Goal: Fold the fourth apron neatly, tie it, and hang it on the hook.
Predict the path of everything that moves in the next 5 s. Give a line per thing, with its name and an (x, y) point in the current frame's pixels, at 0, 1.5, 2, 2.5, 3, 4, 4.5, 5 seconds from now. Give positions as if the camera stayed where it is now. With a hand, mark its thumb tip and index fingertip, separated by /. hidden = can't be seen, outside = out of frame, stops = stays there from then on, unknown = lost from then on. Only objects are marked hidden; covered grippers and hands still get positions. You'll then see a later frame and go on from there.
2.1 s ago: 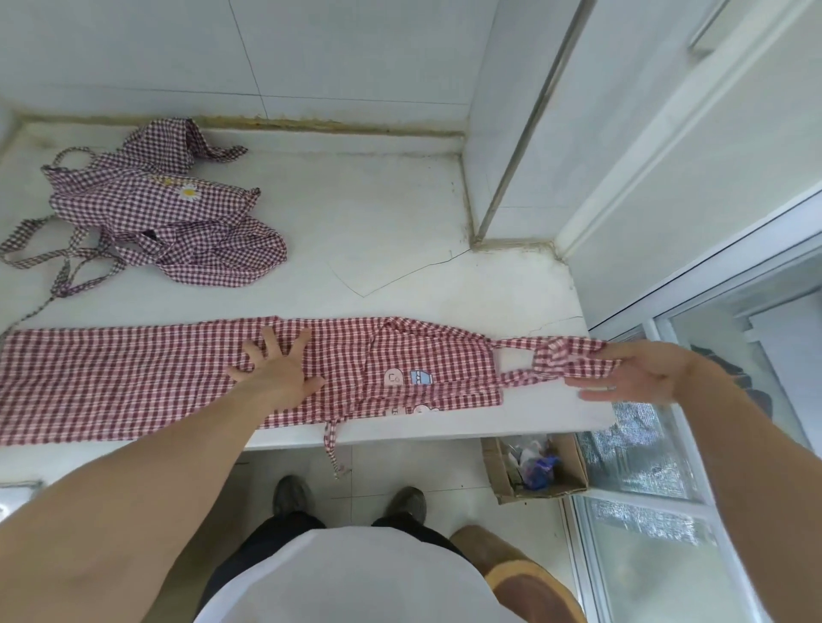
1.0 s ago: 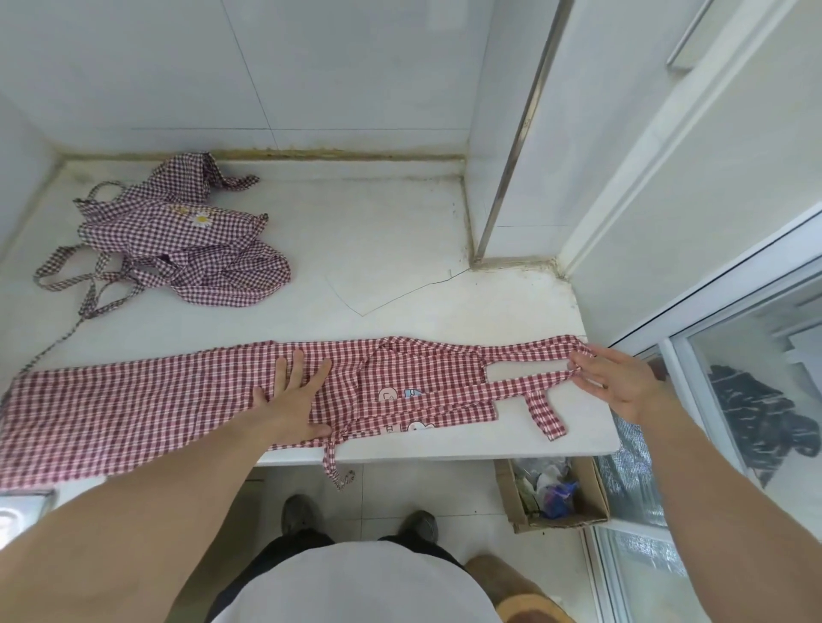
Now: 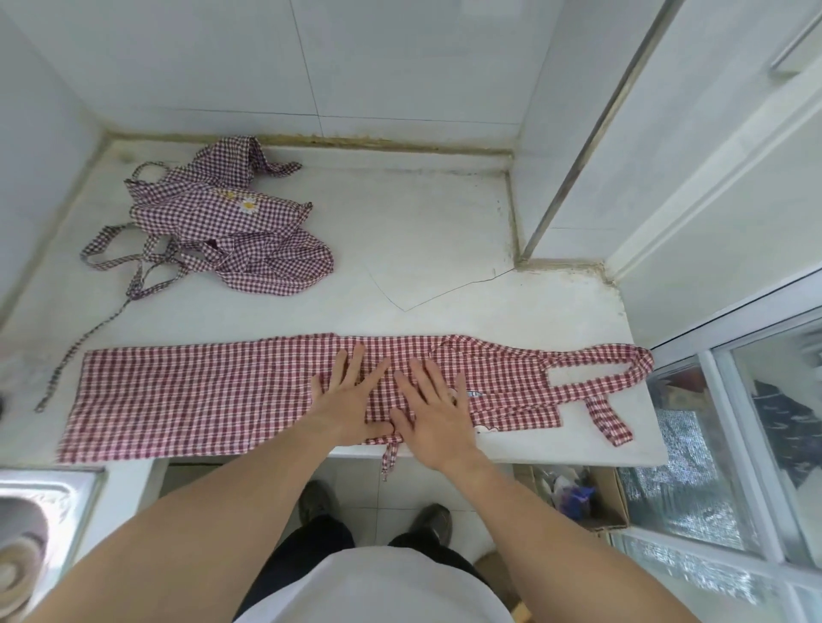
red and white checked apron with cartoon patches: (327, 385) (324, 388) (344, 398) (344, 397) (347, 415) (320, 400) (343, 397) (352, 400)
left hand: (392, 426)/(384, 357) (210, 350)/(213, 347) (158, 413)/(174, 402) (179, 421)/(172, 388) (194, 404)/(162, 363) (384, 415)/(377, 374) (370, 405)/(363, 365) (449, 409)/(441, 369)
right hand: (393, 403)/(401, 364) (397, 381)/(405, 369) (431, 411)/(414, 397) (434, 389)/(408, 380) (448, 440)/(408, 424) (478, 442)/(479, 412) (534, 407)/(536, 390) (538, 420)/(538, 402)

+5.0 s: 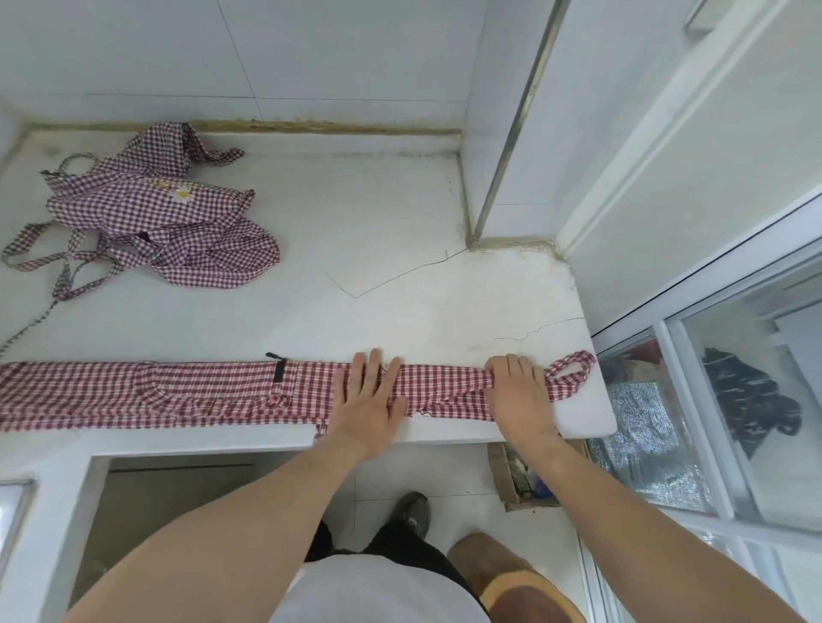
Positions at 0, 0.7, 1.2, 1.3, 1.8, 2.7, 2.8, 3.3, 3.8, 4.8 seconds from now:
red and white checked apron with cartoon patches: (302, 392) (311, 388) (316, 390) (318, 389) (316, 388) (322, 391) (328, 393) (315, 395) (301, 390) (281, 386)
left hand: (402, 394)/(394, 354) (401, 393)/(394, 354) (400, 393)/(395, 353) (401, 392)/(396, 353) (405, 392)/(398, 354) (472, 420)/(491, 374) (489, 422)/(492, 374) (500, 377)/(487, 368) (449, 357)/(435, 364) (448, 384)/(438, 373)
right hand: (495, 399)/(494, 381) (583, 382)/(581, 367) (609, 442)/(602, 434) (611, 430)/(605, 421) (587, 385)/(582, 374) (573, 356)/(588, 355) (560, 348)/(575, 349) (505, 334)/(496, 326) (480, 435)/(475, 385) (451, 405)/(441, 384)

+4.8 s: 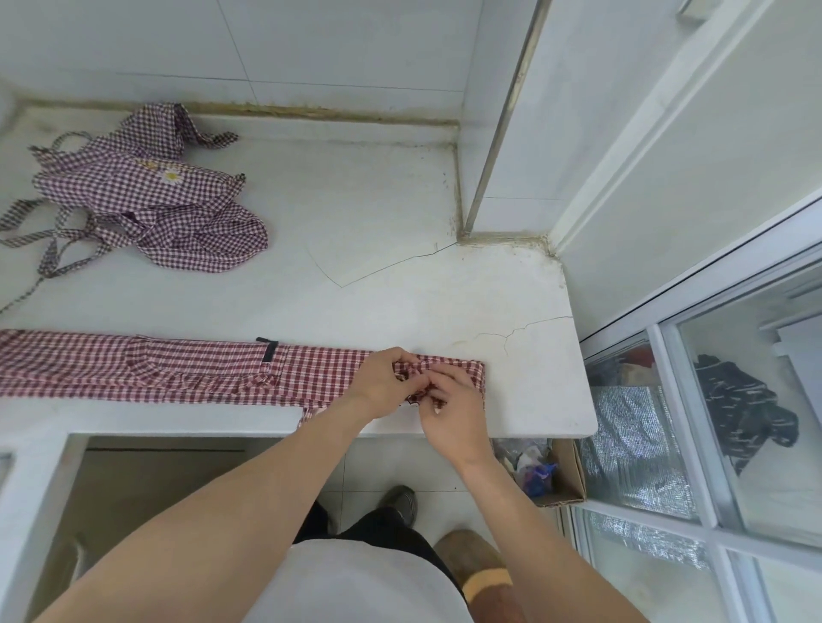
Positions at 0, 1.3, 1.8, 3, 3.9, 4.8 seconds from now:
red and white checked apron with cartoon patches: (257, 370) (262, 372) (220, 369) (149, 366) (141, 366) (138, 361)
left hand: (426, 377)/(417, 364) (411, 391)/(418, 385) (379, 370)/(394, 373) (296, 367)/(293, 365) (261, 350)/(266, 351) (255, 360)/(259, 327)
right hand: (428, 397)/(420, 376) (444, 378)/(451, 376) (397, 370)/(401, 357) (344, 375)/(344, 367) (320, 380)/(330, 382) (288, 385)/(307, 375)

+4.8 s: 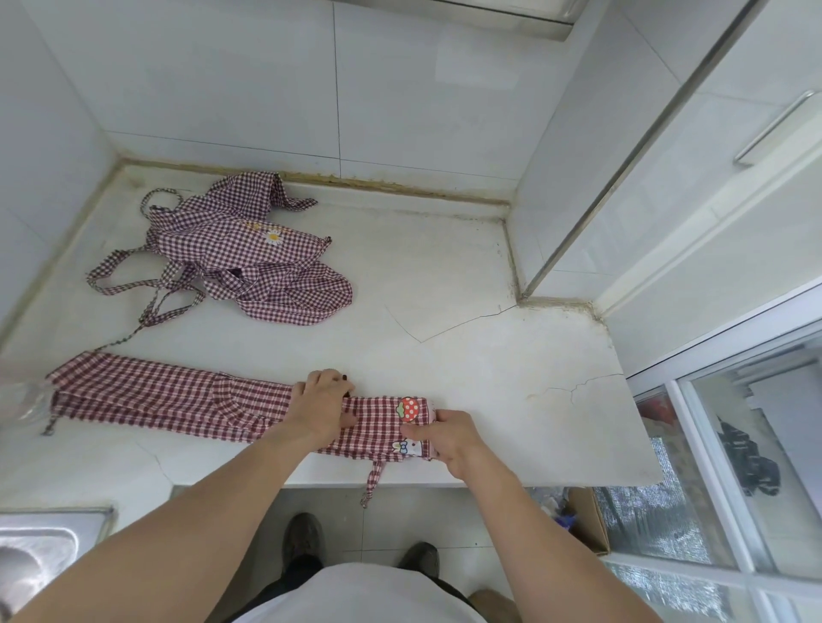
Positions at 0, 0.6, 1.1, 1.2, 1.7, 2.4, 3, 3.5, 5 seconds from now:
red and white checked apron with cartoon patches: (250, 411) (404, 422) (398, 426) (398, 431) (416, 428) (430, 439) (424, 409) (442, 392) (452, 398)
left hand: (354, 411)/(352, 379) (413, 410)/(410, 395) (444, 390)/(438, 377) (444, 390)/(435, 377) (449, 382)/(439, 372) (441, 348)/(454, 372) (428, 332)/(423, 320) (451, 359)/(438, 341) (454, 429)/(444, 422)
right hand: (396, 436)/(406, 426) (476, 382)/(467, 371) (500, 341)/(492, 341) (482, 355)/(474, 345) (447, 395)/(454, 360) (447, 387)/(428, 368) (461, 376)/(469, 352) (447, 375)/(453, 347) (487, 341)/(506, 328)

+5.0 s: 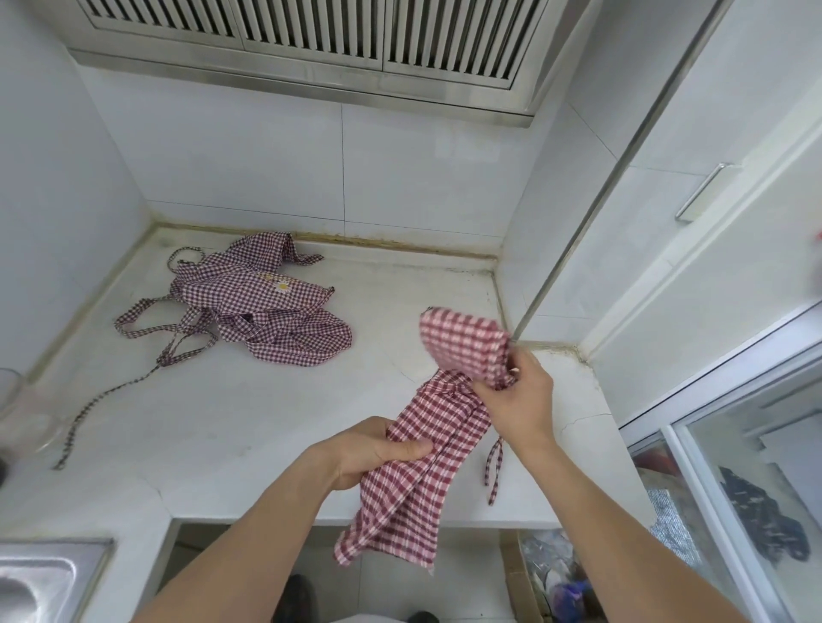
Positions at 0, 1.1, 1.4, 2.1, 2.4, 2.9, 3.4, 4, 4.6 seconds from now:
red and white checked apron with cartoon patches: (437, 424) (431, 438) (432, 438) (423, 437) (430, 436) (419, 437) (403, 447) (390, 449) (394, 447)
left hand: (437, 450)/(431, 449) (303, 446)/(328, 440) (313, 430)/(322, 429) (314, 458)/(314, 426) (423, 437)/(420, 400) (422, 452)/(430, 422) (388, 426)/(374, 427) (396, 431)/(396, 429) (417, 427)/(414, 431)
right hand: (468, 372)/(484, 360) (476, 433)/(480, 445) (480, 435)/(485, 451) (465, 430)/(474, 454) (465, 430)/(475, 455) (453, 459)/(461, 443) (438, 470)/(436, 447) (383, 475)/(405, 409) (381, 469)/(417, 417)

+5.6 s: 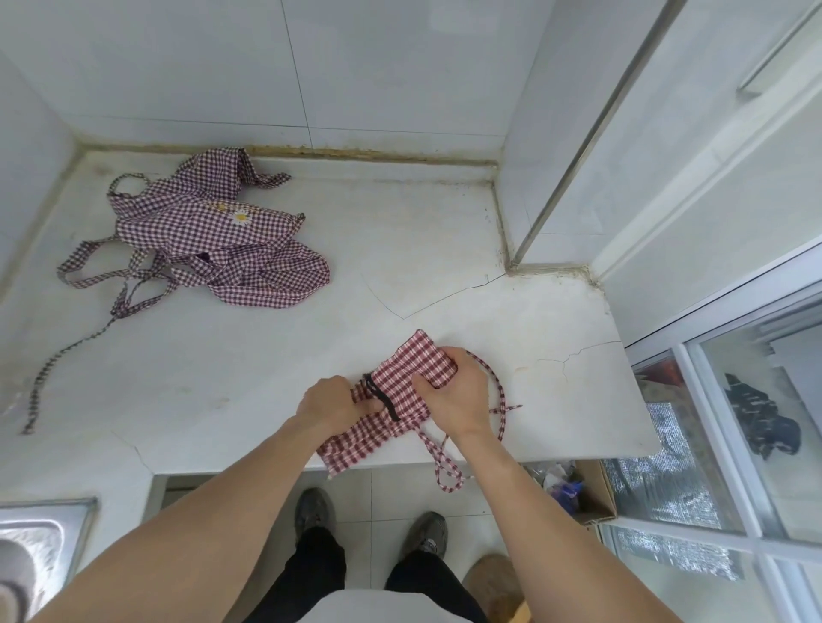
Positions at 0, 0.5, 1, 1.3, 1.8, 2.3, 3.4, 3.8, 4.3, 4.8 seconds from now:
red and white checked apron with cartoon patches: (396, 396) (400, 364) (375, 364) (365, 365) (341, 370) (344, 381) (315, 372) (322, 383) (347, 386) (361, 385)
left hand: (385, 401)/(353, 407) (371, 371)/(405, 367) (368, 349)/(380, 347) (359, 326)/(384, 348) (328, 328)/(356, 344) (340, 349)/(353, 346) (296, 336)/(320, 349) (306, 343)/(334, 358) (328, 346)/(364, 362) (337, 339)/(349, 368)
right hand: (413, 373)/(429, 354) (420, 392)/(408, 377) (424, 357)/(433, 326) (417, 334)/(416, 338) (440, 344)/(446, 342) (410, 363)/(413, 358) (532, 293)/(567, 269) (378, 377)/(363, 357) (388, 382)/(390, 406) (405, 378)/(368, 373)

